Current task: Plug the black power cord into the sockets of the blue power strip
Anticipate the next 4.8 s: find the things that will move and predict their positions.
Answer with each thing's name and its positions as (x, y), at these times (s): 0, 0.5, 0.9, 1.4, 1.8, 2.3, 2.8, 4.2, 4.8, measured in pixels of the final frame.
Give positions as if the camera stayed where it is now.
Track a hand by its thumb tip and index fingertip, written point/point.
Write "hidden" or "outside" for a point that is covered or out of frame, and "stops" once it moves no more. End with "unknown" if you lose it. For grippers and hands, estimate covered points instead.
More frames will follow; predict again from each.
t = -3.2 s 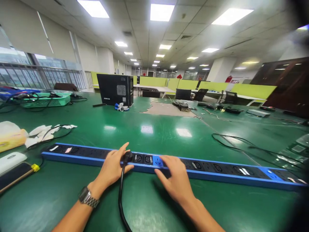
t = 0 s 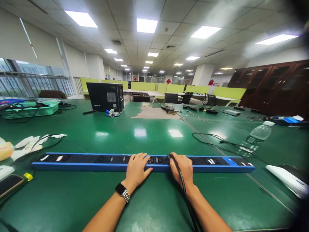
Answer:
black power cord with plug: (171, 158) (169, 159) (174, 166) (123, 150) (115, 160) (115, 162) (146, 157) (174, 160) (177, 155)
left hand: (150, 169)/(150, 158) (151, 167)/(151, 158) (172, 165)/(176, 157) (128, 151)/(127, 144) (119, 160)/(121, 154) (114, 167)/(118, 146) (120, 167)/(120, 153) (172, 162)/(174, 155) (128, 167)/(125, 151)
right hand: (171, 160)/(170, 155) (168, 162)/(167, 156) (170, 169)/(171, 157) (170, 169)/(171, 156) (170, 169)/(170, 156) (114, 164)/(112, 156) (144, 159)/(144, 154) (172, 166)/(172, 155) (172, 156)/(174, 151)

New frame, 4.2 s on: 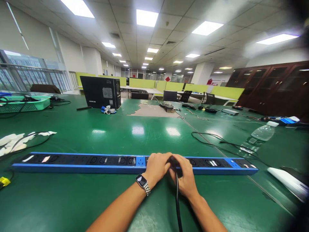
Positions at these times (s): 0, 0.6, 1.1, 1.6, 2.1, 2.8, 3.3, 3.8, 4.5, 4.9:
black power cord with plug: (173, 162) (177, 157) (117, 158) (114, 163) (109, 160) (110, 162) (139, 162) (140, 162) (142, 161) (175, 159)
left hand: (171, 164)/(173, 156) (123, 169)/(120, 151) (113, 165)/(118, 148) (111, 166)/(121, 154) (108, 160)/(114, 154) (113, 164)/(115, 156) (140, 162)/(143, 155) (139, 164)/(144, 156) (138, 171)/(142, 150) (136, 161)/(136, 160)
right hand: (171, 168)/(172, 157) (171, 158)/(174, 152) (113, 158)/(116, 152) (112, 168)/(111, 158) (152, 159)/(153, 157) (150, 159)/(150, 159) (156, 157)/(154, 158) (151, 167)/(147, 157) (143, 164)/(141, 156) (172, 159)/(173, 156)

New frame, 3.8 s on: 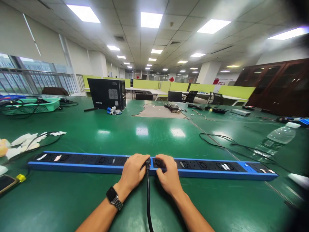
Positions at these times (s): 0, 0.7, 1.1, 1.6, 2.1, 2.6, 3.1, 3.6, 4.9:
black power cord with plug: (148, 163) (150, 163) (184, 162) (180, 165) (183, 168) (113, 156) (119, 161) (116, 164) (149, 163)
left hand: (147, 165)/(152, 158) (146, 172)/(150, 151) (144, 162)/(144, 162) (170, 169)/(171, 161) (182, 163)/(187, 159) (119, 157)/(118, 149) (122, 162)/(124, 156) (117, 169)/(120, 146) (134, 170)/(135, 151)
right hand: (160, 168)/(155, 159) (152, 166)/(150, 157) (181, 161)/(182, 158) (178, 168)/(178, 159) (179, 172)/(179, 160) (176, 173)/(179, 159) (151, 171)/(150, 159) (117, 168)/(114, 156) (149, 167)/(147, 154)

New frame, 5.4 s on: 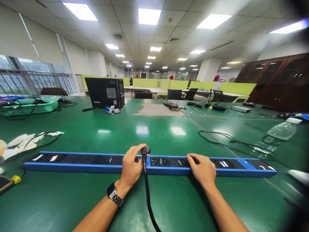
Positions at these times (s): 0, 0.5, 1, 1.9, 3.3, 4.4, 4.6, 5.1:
black power cord with plug: (145, 153) (177, 159) (176, 162) (135, 163) (138, 160) (179, 159) (179, 160) (180, 165)
left hand: (146, 155)/(147, 147) (175, 162)/(177, 157) (156, 170)/(153, 148) (133, 166)/(137, 162) (139, 160)/(141, 153) (149, 167)/(148, 152) (150, 167)/(151, 154) (178, 163)/(182, 157)
right hand: (189, 156)/(188, 156) (189, 156)/(188, 156) (174, 165)/(175, 150) (140, 170)/(136, 152) (162, 156)/(162, 151) (174, 160)/(175, 155) (173, 161)/(173, 155) (174, 170)/(175, 153)

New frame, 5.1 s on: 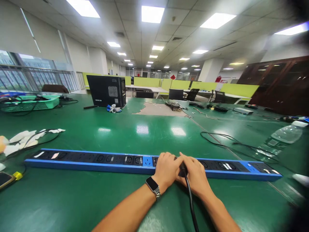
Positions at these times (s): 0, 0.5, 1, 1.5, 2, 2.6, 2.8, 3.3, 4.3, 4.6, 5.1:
black power cord with plug: (182, 166) (116, 154) (117, 159) (133, 148) (148, 161) (161, 158) (177, 160) (180, 164) (121, 159) (116, 160) (130, 159)
left hand: (181, 164)/(185, 158) (118, 156)/(119, 149) (119, 164)/(121, 150) (119, 167)/(117, 144) (123, 166)/(121, 146) (165, 161)/(165, 152) (179, 163)/(179, 157) (176, 171)/(178, 155) (116, 164)/(118, 146) (116, 166)/(120, 149) (135, 160)/(135, 151)
right hand: (177, 171)/(178, 154) (172, 171)/(177, 156) (147, 172)/(149, 156) (129, 149)/(130, 142) (145, 164)/(143, 156) (175, 171)/(179, 154) (176, 170)/(178, 155) (178, 170)/(177, 156) (119, 157)/(122, 158) (117, 163)/(117, 154) (169, 154)/(169, 157)

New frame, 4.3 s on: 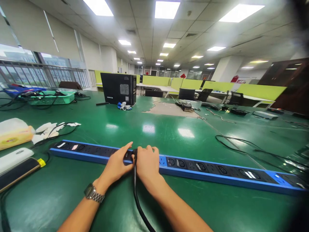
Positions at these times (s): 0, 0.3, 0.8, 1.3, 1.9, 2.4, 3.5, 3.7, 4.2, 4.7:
black power cord with plug: (135, 155) (131, 156) (145, 156) (164, 160) (200, 162) (197, 164) (128, 153) (131, 155) (143, 152) (167, 158)
left hand: (131, 160)/(133, 143) (130, 162)/(135, 145) (151, 157)/(150, 149) (165, 166)/(166, 153) (163, 173)/(165, 148) (165, 169)/(165, 148) (132, 153)/(133, 147) (134, 156)/(138, 150) (131, 163)/(133, 141) (134, 162)/(134, 143)
right hand: (134, 154)/(136, 154) (133, 159)/(131, 150) (185, 154)/(183, 158) (174, 160)/(174, 154) (196, 160)/(196, 154) (192, 165)/(191, 158) (185, 172)/(195, 157) (170, 168)/(178, 154) (142, 153)/(142, 146) (163, 158)/(162, 155)

